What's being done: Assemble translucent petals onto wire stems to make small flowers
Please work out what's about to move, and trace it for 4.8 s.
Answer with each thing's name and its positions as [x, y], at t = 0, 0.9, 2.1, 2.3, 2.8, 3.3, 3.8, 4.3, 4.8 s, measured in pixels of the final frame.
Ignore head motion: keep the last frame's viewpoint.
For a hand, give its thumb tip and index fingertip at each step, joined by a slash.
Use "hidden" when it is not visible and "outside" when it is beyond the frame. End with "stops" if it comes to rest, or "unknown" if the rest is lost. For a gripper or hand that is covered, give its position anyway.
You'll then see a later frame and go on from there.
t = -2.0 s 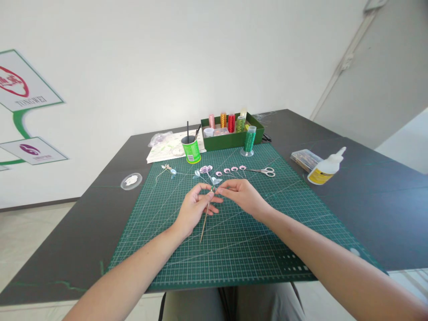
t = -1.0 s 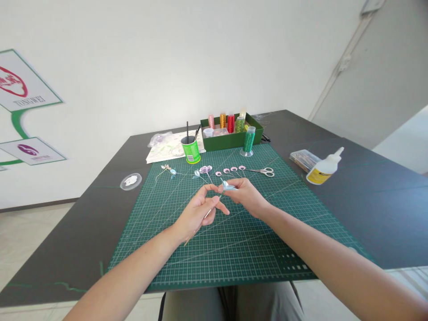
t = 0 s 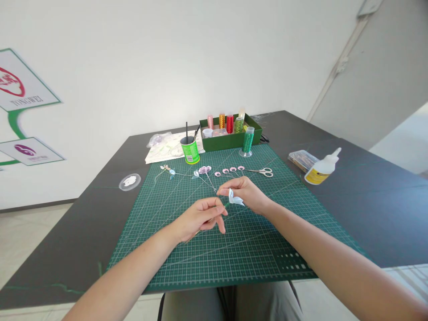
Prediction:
thin stem with pale blue translucent petals: [233, 199] [213, 179] [235, 208] [236, 207] [236, 203] [235, 203] [234, 200] [217, 182] [214, 178]
left hand: [227, 206]/[224, 216] [208, 187]/[207, 189] [219, 210]/[223, 212] [221, 211]/[223, 213] [221, 209]/[223, 210] [221, 209]/[221, 210] [222, 207]/[219, 210] [212, 194]/[210, 198] [209, 189]/[209, 187]
right hand: [220, 193]/[218, 195] [216, 195]/[213, 200] [221, 184]/[218, 187] [221, 184]/[218, 187] [221, 185]/[218, 187] [221, 184]/[218, 187] [221, 184]/[218, 188] [218, 193]/[217, 197] [219, 193]/[215, 195]

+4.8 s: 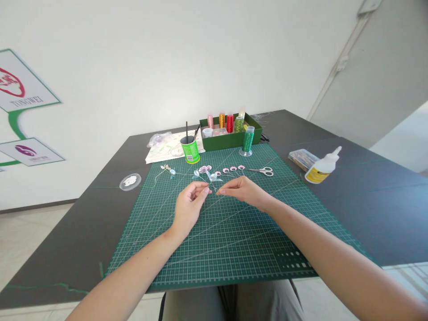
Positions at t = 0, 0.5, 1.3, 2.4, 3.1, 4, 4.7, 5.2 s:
thin stem with pale blue translucent petals: [214, 177] [213, 177] [218, 181] [218, 179] [217, 179] [230, 200] [237, 207] [236, 203]
left hand: [209, 189]/[209, 187] [209, 188]/[208, 188] [215, 192]/[215, 192] [213, 190]/[219, 199] [213, 190]/[216, 195] [216, 204]/[220, 206] [222, 210]/[226, 214] [221, 208]/[223, 210]
right hand: [219, 192]/[216, 195] [226, 178]/[228, 182] [215, 188]/[213, 190] [214, 187]/[215, 191] [215, 188]/[213, 192] [218, 191]/[216, 195] [219, 187]/[217, 189] [220, 187]/[218, 189]

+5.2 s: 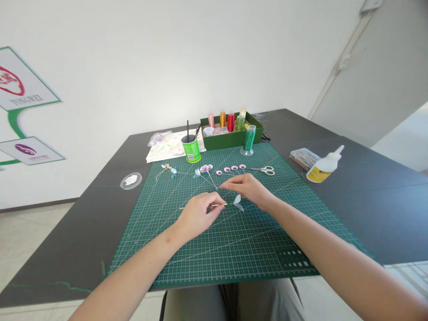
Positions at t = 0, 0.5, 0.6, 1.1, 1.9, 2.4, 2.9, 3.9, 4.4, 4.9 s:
thin stem with pale blue translucent petals: [237, 202] [236, 201] [236, 200] [235, 200] [231, 192] [221, 182] [214, 177] [215, 179] [218, 185] [235, 206]
left hand: [223, 207]/[224, 209] [223, 206]/[223, 207] [223, 206]/[223, 208] [223, 208]/[223, 209] [222, 199]/[219, 202] [214, 190]/[215, 189] [212, 187]/[212, 188] [212, 190]/[212, 188] [211, 194]/[213, 195] [223, 210]/[225, 213]
right hand: [222, 186]/[220, 188] [223, 182]/[220, 185] [223, 182]/[220, 185] [224, 183]/[220, 185] [222, 190]/[219, 194] [221, 188]/[219, 195] [230, 178]/[225, 180] [220, 192]/[216, 197] [218, 197]/[216, 204] [223, 183]/[217, 186]

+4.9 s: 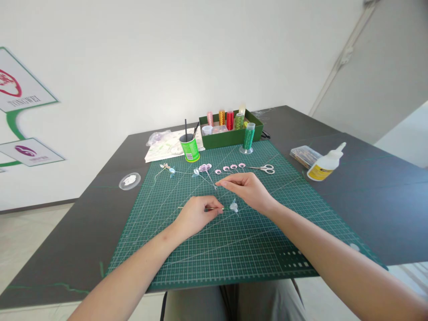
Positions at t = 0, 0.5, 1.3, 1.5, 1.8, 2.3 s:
left hand: [222, 210]/[224, 212] [223, 211]/[225, 213] [223, 209]/[226, 211] [222, 207]/[225, 209] [221, 206]/[224, 208] [219, 203]/[222, 203]

